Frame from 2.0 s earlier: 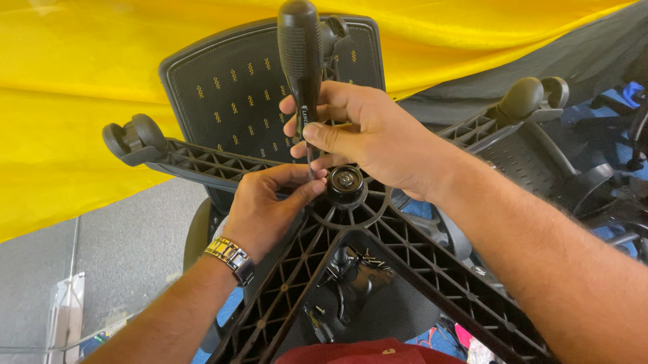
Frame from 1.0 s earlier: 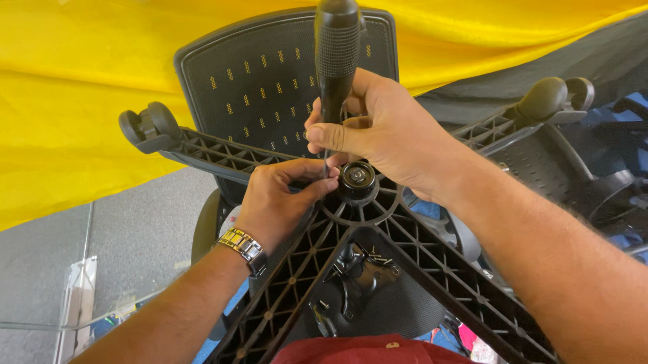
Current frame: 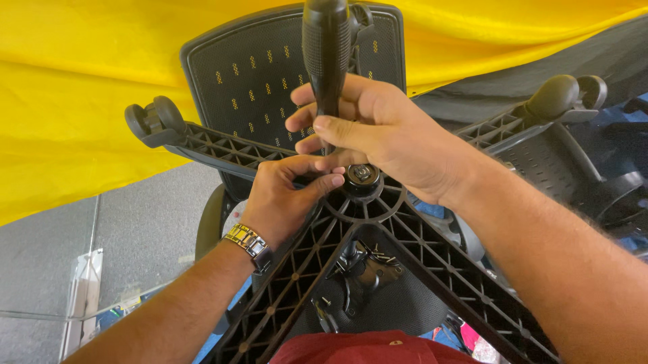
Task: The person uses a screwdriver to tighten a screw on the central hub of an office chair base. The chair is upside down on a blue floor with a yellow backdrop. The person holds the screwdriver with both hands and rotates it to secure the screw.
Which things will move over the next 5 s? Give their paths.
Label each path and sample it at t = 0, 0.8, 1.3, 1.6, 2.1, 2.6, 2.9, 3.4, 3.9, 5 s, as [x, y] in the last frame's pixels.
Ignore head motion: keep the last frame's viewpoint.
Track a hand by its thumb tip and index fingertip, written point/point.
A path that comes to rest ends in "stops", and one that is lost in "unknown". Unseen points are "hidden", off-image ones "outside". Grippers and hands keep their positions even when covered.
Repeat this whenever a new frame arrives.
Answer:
black-handled screwdriver: [327, 86] [324, 77] [326, 74] [322, 75] [321, 80] [321, 81] [315, 80] [309, 76] [313, 78] [303, 79]
right hand: [322, 126]/[299, 104] [317, 122]/[313, 100] [325, 116]/[306, 90] [317, 117]/[318, 98] [314, 126]/[314, 109] [311, 126]/[314, 116] [323, 117]/[306, 96] [319, 120]/[301, 98] [319, 117]/[298, 98] [313, 123]/[295, 102]

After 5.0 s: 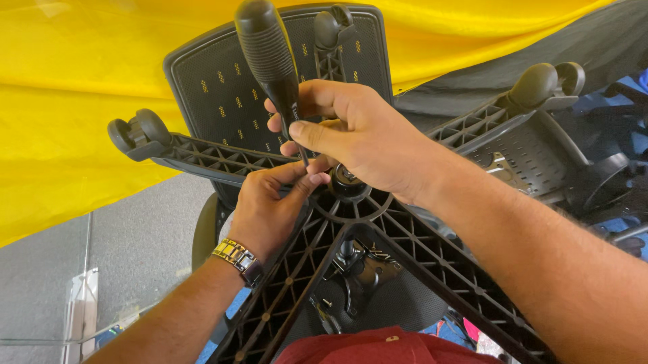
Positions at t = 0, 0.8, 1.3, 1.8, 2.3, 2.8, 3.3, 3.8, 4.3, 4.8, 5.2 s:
black-handled screwdriver: [281, 87] [291, 96] [288, 94] [289, 92] [286, 88] [281, 87] [277, 88] [284, 88] [288, 84] [311, 88] [300, 85]
left hand: [320, 177]/[324, 165] [325, 179]/[329, 170] [324, 182]/[328, 166] [322, 183]/[328, 166] [321, 179]/[326, 169] [322, 179]/[326, 168] [321, 178]/[322, 173] [320, 179]/[318, 171] [321, 180]/[313, 172] [325, 184]/[320, 174] [323, 183]/[322, 170]
right hand: [291, 130]/[274, 110] [286, 148]/[286, 123] [291, 136]/[287, 117] [300, 136]/[286, 112] [292, 137]/[278, 112] [296, 140]/[284, 122] [302, 150]/[288, 135] [308, 159]/[308, 156] [310, 166]/[307, 156] [304, 169]/[316, 159] [308, 161]/[311, 157]

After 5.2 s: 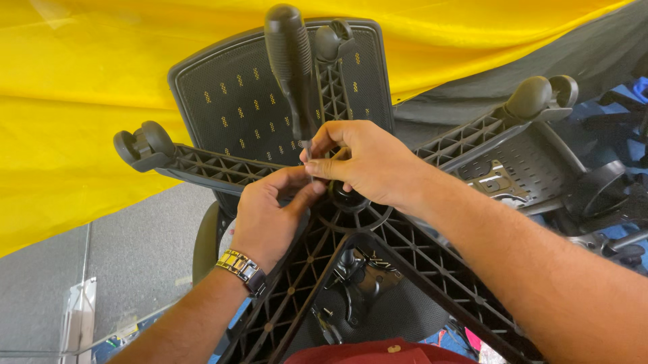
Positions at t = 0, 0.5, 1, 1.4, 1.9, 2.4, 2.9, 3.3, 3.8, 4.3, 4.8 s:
black-handled screwdriver: [297, 93] [299, 92] [304, 92] [292, 94] [286, 92] [294, 95] [289, 95] [289, 104] [289, 102] [298, 94] [290, 92]
right hand: [305, 167]/[309, 163] [308, 166]/[300, 162] [306, 167]/[301, 159] [305, 169]/[308, 163] [305, 168]/[291, 161] [299, 170]/[313, 164] [305, 168]/[303, 168] [296, 176]/[313, 163] [294, 170]/[310, 159] [296, 167]/[302, 164] [300, 166]/[289, 163]

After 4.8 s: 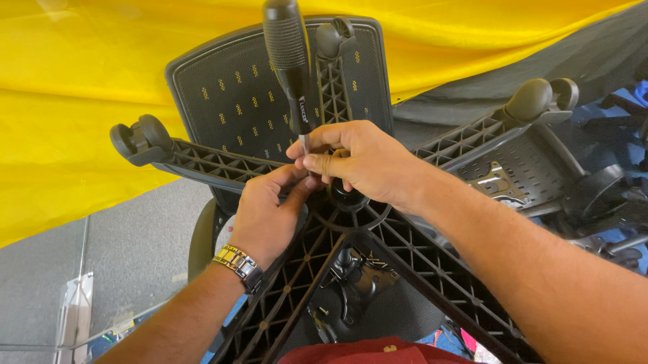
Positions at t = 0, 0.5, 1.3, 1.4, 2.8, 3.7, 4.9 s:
black-handled screwdriver: [295, 87] [320, 89] [300, 83] [300, 86] [303, 89] [321, 93] [305, 91]
right hand: [303, 162]/[293, 159] [297, 167]/[319, 155] [305, 163]/[301, 159] [306, 162]/[304, 162] [305, 162]/[302, 158] [295, 172]/[317, 161] [299, 166]/[320, 159]

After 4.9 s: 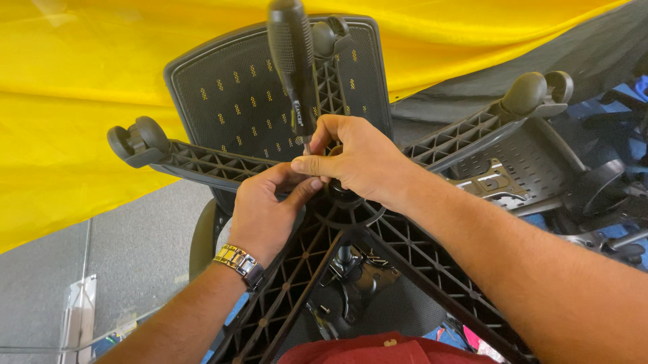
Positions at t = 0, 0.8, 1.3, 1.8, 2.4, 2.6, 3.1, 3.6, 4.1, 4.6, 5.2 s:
black-handled screwdriver: [299, 88] [306, 87] [302, 86] [287, 84] [285, 59] [279, 46] [291, 51] [294, 51] [291, 65] [305, 72] [301, 79]
left hand: [319, 183]/[315, 171] [319, 183]/[315, 174] [319, 183]/[317, 172] [313, 172]/[314, 160] [300, 149]/[303, 136] [290, 136]/[291, 126] [286, 141]/[287, 129] [287, 142]/[285, 132] [292, 163]/[288, 152] [298, 164]/[301, 159] [296, 167]/[293, 160]
right hand: [294, 164]/[315, 157] [296, 167]/[312, 156] [301, 161]/[313, 154] [298, 150]/[304, 149] [286, 124]/[288, 121] [280, 107]/[281, 102] [279, 106]/[280, 107] [280, 110]/[282, 110] [289, 121]/[284, 107] [287, 105]/[282, 91] [286, 121]/[288, 104]

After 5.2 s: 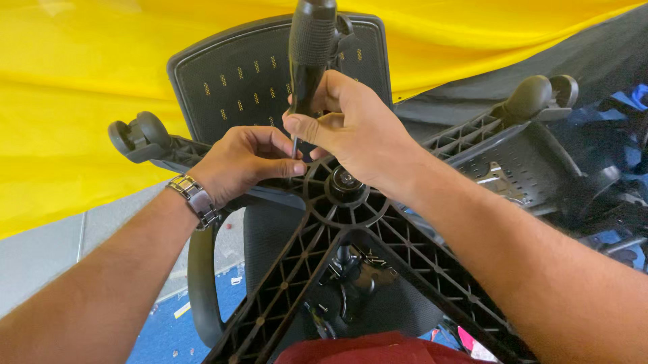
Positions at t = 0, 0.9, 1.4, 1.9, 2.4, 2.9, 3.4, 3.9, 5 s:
black-handled screwdriver: [306, 79] [298, 88] [298, 91] [296, 84] [307, 74] [308, 76] [308, 79] [304, 77] [303, 75]
right hand: [290, 121]/[292, 104] [286, 135]/[277, 107] [283, 148]/[288, 143] [288, 129]/[294, 129] [290, 110]/[287, 84] [288, 108]/[295, 92] [283, 112]/[289, 97] [291, 108]/[301, 95] [291, 108]/[294, 92]

